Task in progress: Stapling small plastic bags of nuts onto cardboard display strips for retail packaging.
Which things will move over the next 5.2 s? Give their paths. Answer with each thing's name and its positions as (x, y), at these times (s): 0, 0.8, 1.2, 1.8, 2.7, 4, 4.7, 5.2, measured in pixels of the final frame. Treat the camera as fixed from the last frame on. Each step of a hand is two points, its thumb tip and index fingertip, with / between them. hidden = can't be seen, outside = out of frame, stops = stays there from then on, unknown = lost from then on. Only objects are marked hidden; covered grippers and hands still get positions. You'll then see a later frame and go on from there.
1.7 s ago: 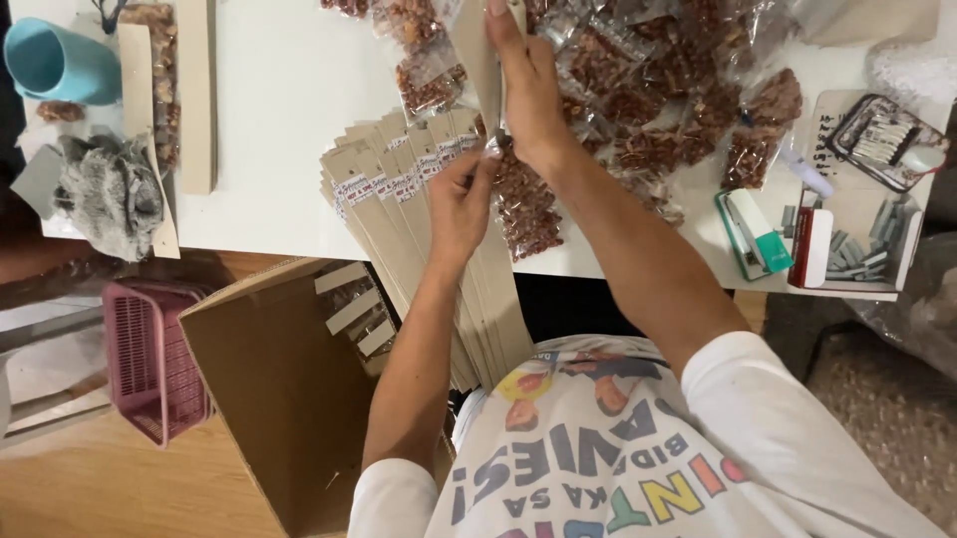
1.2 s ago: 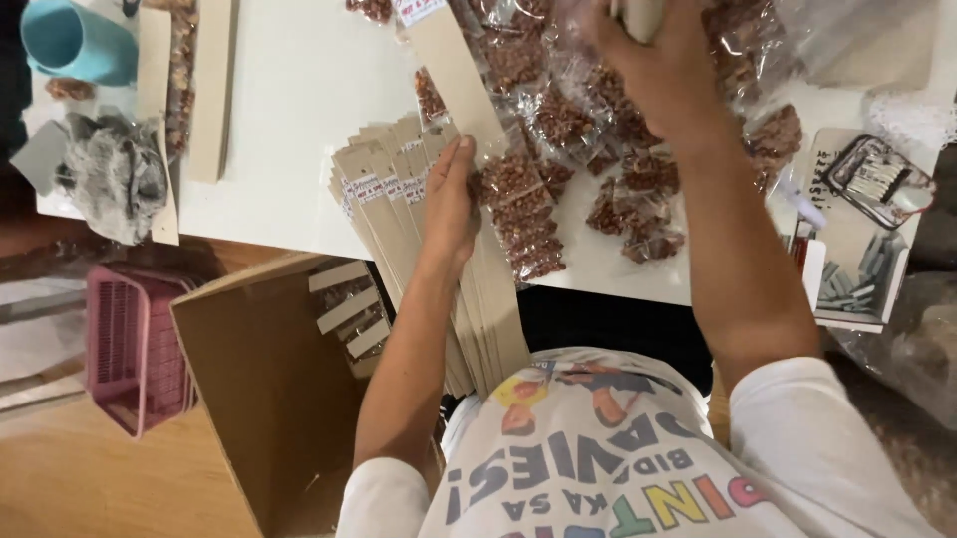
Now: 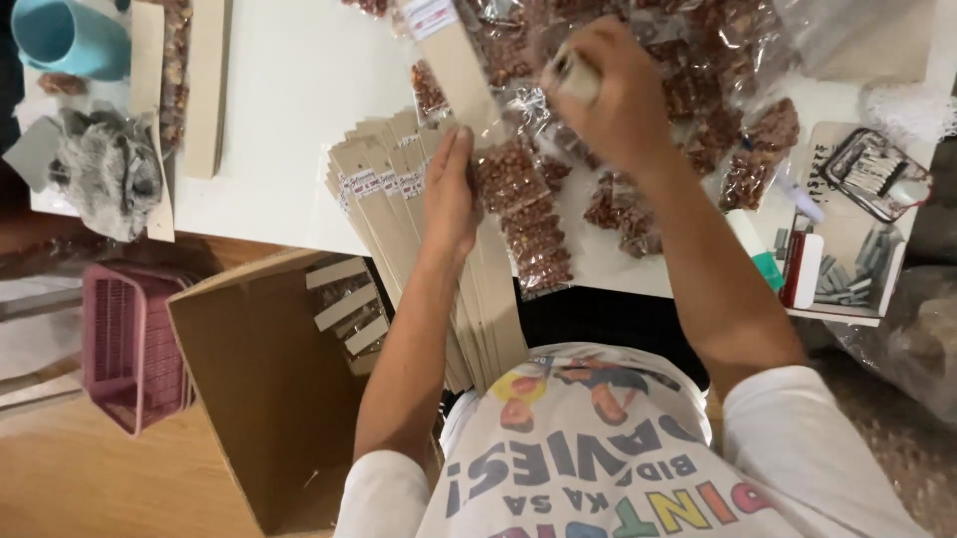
beige stapler: (574, 75) (527, 69) (527, 63) (657, 59) hidden (526, 77) hidden hidden
cardboard display strip with nut bags: (487, 138) (501, 138) (508, 142) (497, 129) (529, 142) (527, 159) (242, 372) (361, 334)
small bag of nuts: (520, 202) (531, 203) (539, 211) (534, 201) (546, 215) (534, 239) hidden hidden
small bag of nuts: (556, 120) (513, 157) (526, 173) (512, 148) (539, 185) (526, 210) hidden hidden
small bag of nuts: hidden hidden hidden (585, 126) (533, 158) (521, 188) hidden hidden
left hand: (467, 132)/(469, 125) (470, 150)/(488, 134) (508, 154)/(508, 122) (467, 123)/(464, 109) (512, 137)/(529, 156) (495, 157)/(515, 144) (224, 387)/(241, 381) (400, 317)/(395, 317)
right hand: (558, 83)/(558, 72) (531, 16)/(489, 47) (532, 15)/(502, 59) (612, 88)/(611, 90) unknown

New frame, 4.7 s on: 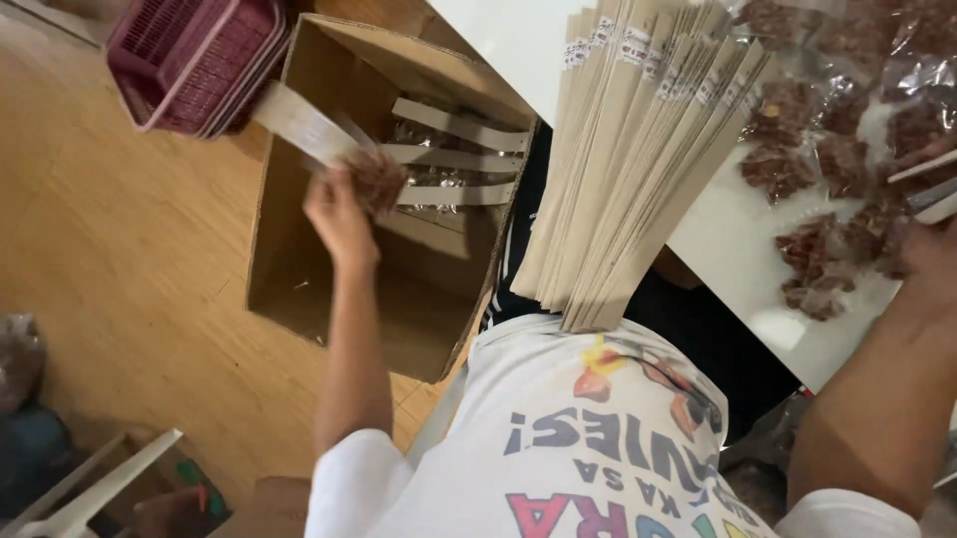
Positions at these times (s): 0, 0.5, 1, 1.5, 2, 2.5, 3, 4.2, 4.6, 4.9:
beige stapler: hidden hidden outside (897, 134) (864, 116) outside outside (839, 163) (923, 127) outside
cardboard display strip with nut bags: (341, 152) (457, 198) (457, 198) (457, 198) hidden hidden hidden hidden hidden hidden
labelled cardboard display strip: hidden hidden hidden (671, 207) (636, 148) outside outside outside (900, 19) (940, 16)
small bag of nuts: hidden hidden hidden hidden hidden (913, 228) (896, 192) (766, 147) (777, 174) hidden
small bag of nuts: hidden hidden hidden hidden hidden hidden hidden hidden (811, 161) (839, 160)
left hand: (342, 156)/(354, 163) (556, 214)/(549, 210) (643, 300)/(651, 235) (606, 286)/(610, 247) (544, 244)/(528, 237) (768, 137)/(768, 138) (909, 148)/(872, 171) (754, 123)/(734, 144) (804, 93)/(803, 120) (855, 117)/(826, 151)

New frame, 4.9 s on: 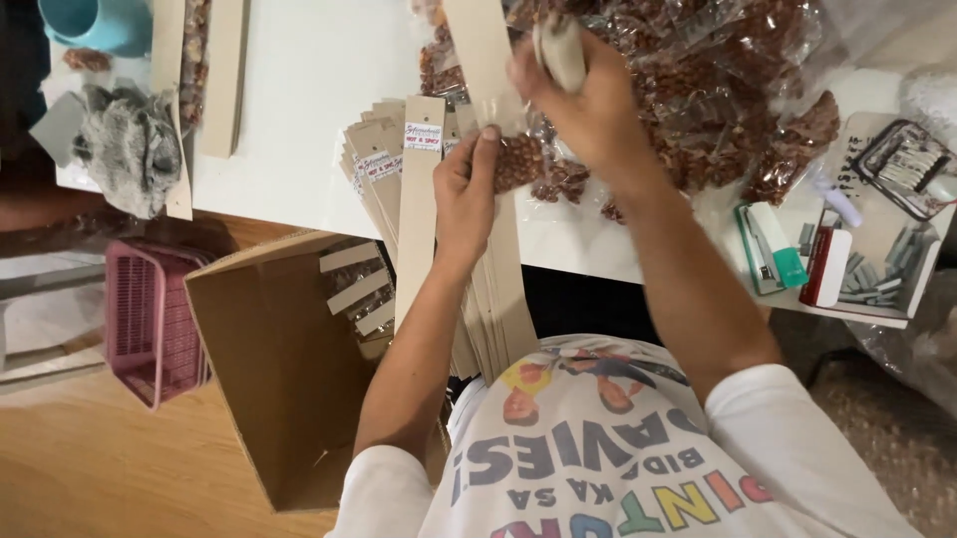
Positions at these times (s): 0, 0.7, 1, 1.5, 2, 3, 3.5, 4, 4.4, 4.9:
beige stapler: (561, 52) (588, 76) (569, 82) (546, 93) (519, 70) (602, 65) (547, 106) (518, 81) outside (535, 86)
labelled cardboard display strip: (480, 45) (413, 46) (419, 42) (466, 52) (472, 56) (457, 57) (481, 65) (483, 67) (444, 67) (461, 81)
small bag of nuts: (517, 160) (501, 176) (499, 161) hidden hidden hidden hidden hidden hidden hidden
small bag of nuts: hidden hidden hidden (508, 158) (514, 159) (517, 184) hidden hidden hidden hidden
left hand: (491, 134)/(511, 156) (463, 140)/(447, 133) (462, 133)/(449, 125) (452, 126)/(488, 123) (500, 143)/(515, 133) (483, 148)/(473, 137) (465, 141)/(506, 134) (501, 159)/(514, 187) (469, 142)/(473, 136) (466, 130)/(496, 154)
right hand: (522, 68)/(526, 88) (615, 50)/(604, 31) (588, 74)/(573, 45) (511, 117)/(516, 109) (520, 3)/(493, 58) (623, 63)/(596, 16) (520, 127)/(528, 98) (512, 38)/(507, 79) outside (506, 100)/(519, 104)

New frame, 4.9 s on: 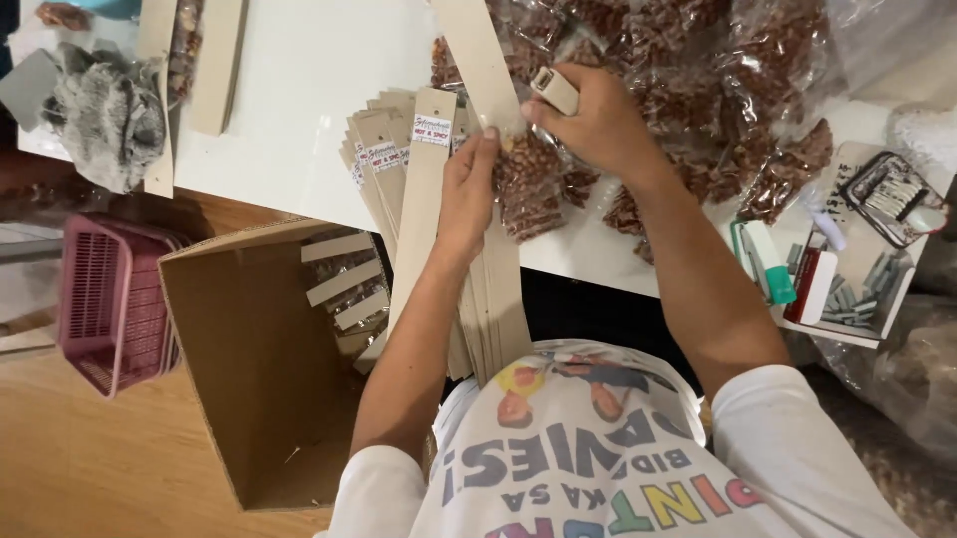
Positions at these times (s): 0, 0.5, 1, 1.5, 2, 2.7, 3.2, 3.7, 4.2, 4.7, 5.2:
beige stapler: (555, 90) (521, 96) (581, 9) (564, 110) (547, 107) (542, 95) (508, 55) (483, 38) (521, 59) (488, 27) (593, 4)
labelled cardboard display strip: (484, 78) (497, 88) (460, 98) (513, 102) (528, 114) (477, 107) (479, 112) (454, 116) (480, 112) (480, 119) (467, 121)
small bag of nuts: (534, 223) (538, 229) (527, 242) (533, 239) (532, 243) (533, 245) (528, 246) (539, 247) (541, 251) (551, 247) (551, 259)
small bag of nuts: (528, 164) (525, 176) (512, 186) hidden hidden hidden hidden hidden hidden hidden hidden
small bag of nuts: hidden hidden hidden (533, 171) (531, 186) (515, 194) hidden hidden hidden hidden hidden
left hand: (487, 128)/(511, 155) (499, 156)/(514, 168) (478, 162)/(478, 193) (493, 142)/(523, 146) (516, 161)/(525, 164) (454, 135)/(474, 123) (469, 139)/(476, 181) (445, 142)/(447, 136) (443, 114)/(483, 117) (467, 139)/(467, 184) (442, 115)/(448, 103)
right hand: (525, 101)/(536, 107) (509, 32)/(500, 67) (568, 17)/outside (537, 127)/(545, 118) (568, 32)/(524, 73) (520, 118)/(515, 113) (489, 18)/(482, 43) (475, 54)/(476, 20) (496, 85)/(508, 79) outside (536, 10)/(543, 36)

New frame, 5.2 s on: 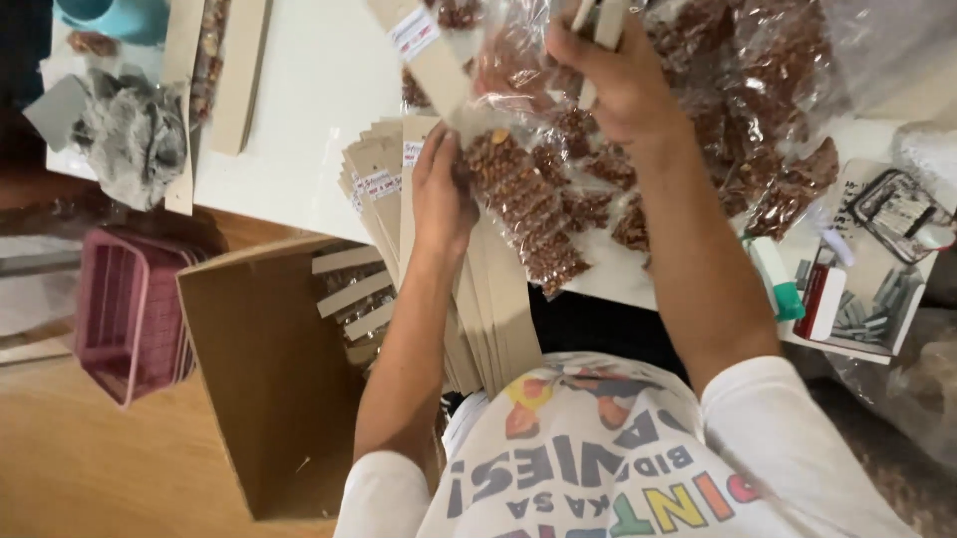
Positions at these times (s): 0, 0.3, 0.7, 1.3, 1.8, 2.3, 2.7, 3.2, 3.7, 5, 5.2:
beige stapler: (601, 33) (525, 75) (520, 67) (618, 17) (555, 27) (613, 75) (623, 231) (619, 215) (603, 179) (757, 182) (773, 182)
labelled cardboard display strip: (478, 142) (493, 139) (511, 140) (504, 144) (517, 149) (526, 160) (493, 164) (517, 182) (456, 179) (375, 357) (347, 332)
small bag of nuts: (561, 275) (562, 276) (567, 279) (564, 287) (567, 294) (571, 290) (587, 300) (600, 295) (565, 271) hidden hidden
small bag of nuts: (516, 67) (505, 150) (525, 171) (508, 150) hidden hidden hidden hidden hidden hidden hidden
small bag of nuts: hidden hidden hidden (556, 94) (517, 133) (525, 151) (454, 101) (478, 117) (406, 110) hidden hidden
left hand: (454, 137)/(460, 124) (448, 122)/(492, 125) (499, 142)/(519, 147) (472, 117)/(466, 103) (493, 116)/(502, 146) (497, 128)/(515, 144) (411, 88)/(423, 98) (440, 100)/(453, 108) (353, 119)/(382, 118) (391, 353)/(396, 350) (390, 332)/(376, 316)
right hand: (546, 38)/(553, 63) (503, 104)/(519, 105) outside/(496, 48) (565, 64)/(588, 45) (508, 14)/(514, 19) (565, 72)/(553, 85) (604, 264)/(602, 240) (592, 240)/(597, 225) (560, 191)/(565, 188) (647, 193)/(651, 179) (702, 165)/(744, 155)

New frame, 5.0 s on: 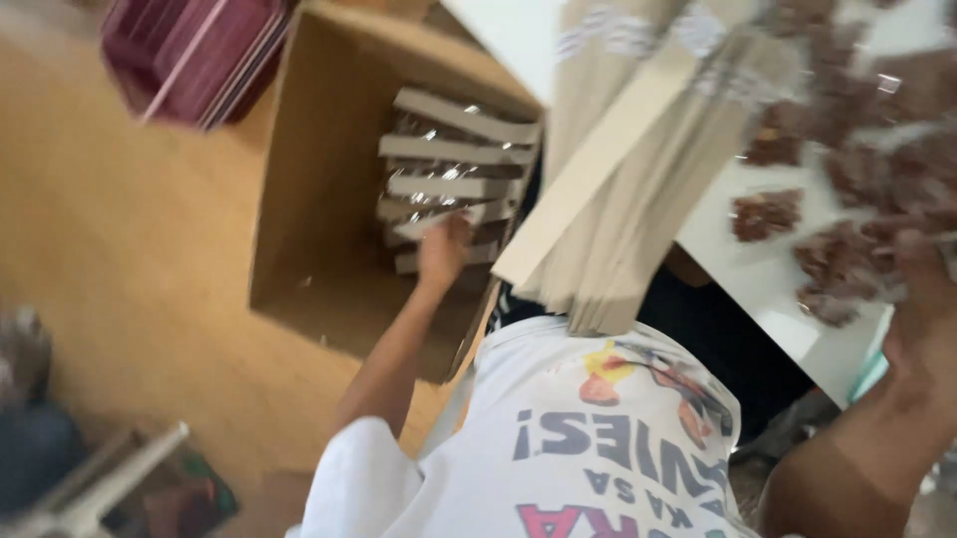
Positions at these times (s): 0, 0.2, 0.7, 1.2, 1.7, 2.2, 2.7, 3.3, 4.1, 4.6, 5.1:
beige stapler: outside outside (720, 278) (760, 240) (915, 169) (717, 294) (938, 203) outside (891, 172) outside outside
labelled cardboard display strip: (449, 221) (477, 179) hidden hidden hidden hidden hidden hidden hidden hidden hidden
labelled cardboard display strip: (613, 138) (613, 138) (642, 111) (772, 4) outside outside (938, 47) outside outside (923, 44) outside
small bag of nuts: (766, 215) (766, 215) (766, 215) (797, 207) (813, 207) (764, 239) (838, 199) (917, 210) (810, 179) (817, 195) hidden
small bag of nuts: hidden hidden hidden hidden hidden hidden hidden hidden (883, 124) (844, 183) (885, 191)
left hand: (464, 227)/(467, 227) (523, 206)/(509, 182) (562, 230)/(547, 206) (672, 167)/(673, 133) (752, 137)/(738, 101) (776, 117)/(788, 83) (854, 116)/(844, 141) (942, 169)/(948, 168) (833, 143)/(820, 153) (853, 121)/(847, 147) (903, 192)/(875, 203)
right hand: (913, 222)/(909, 209) outside (763, 269)/(764, 237) (774, 233)/(788, 222) (905, 178)/(933, 129) (749, 273)/(744, 275) (898, 188)/(927, 201) outside (923, 167)/(929, 146) (923, 140)/outside outside

